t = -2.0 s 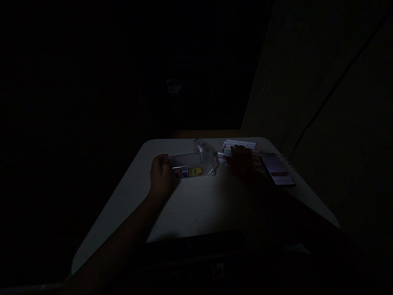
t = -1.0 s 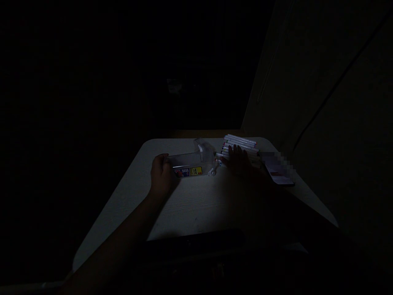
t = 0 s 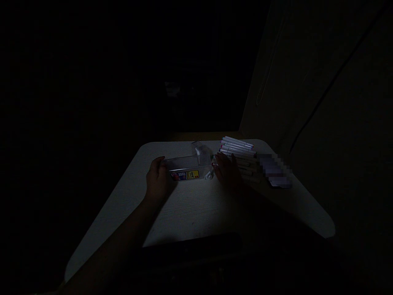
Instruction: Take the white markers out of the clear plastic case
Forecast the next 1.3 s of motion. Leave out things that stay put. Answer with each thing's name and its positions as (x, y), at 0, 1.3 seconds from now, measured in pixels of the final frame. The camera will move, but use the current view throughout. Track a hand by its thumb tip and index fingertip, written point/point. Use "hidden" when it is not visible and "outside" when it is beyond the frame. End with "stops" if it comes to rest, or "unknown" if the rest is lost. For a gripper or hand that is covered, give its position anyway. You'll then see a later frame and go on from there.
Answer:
right hand: (215, 165)/(213, 157) (223, 169)/(221, 171)

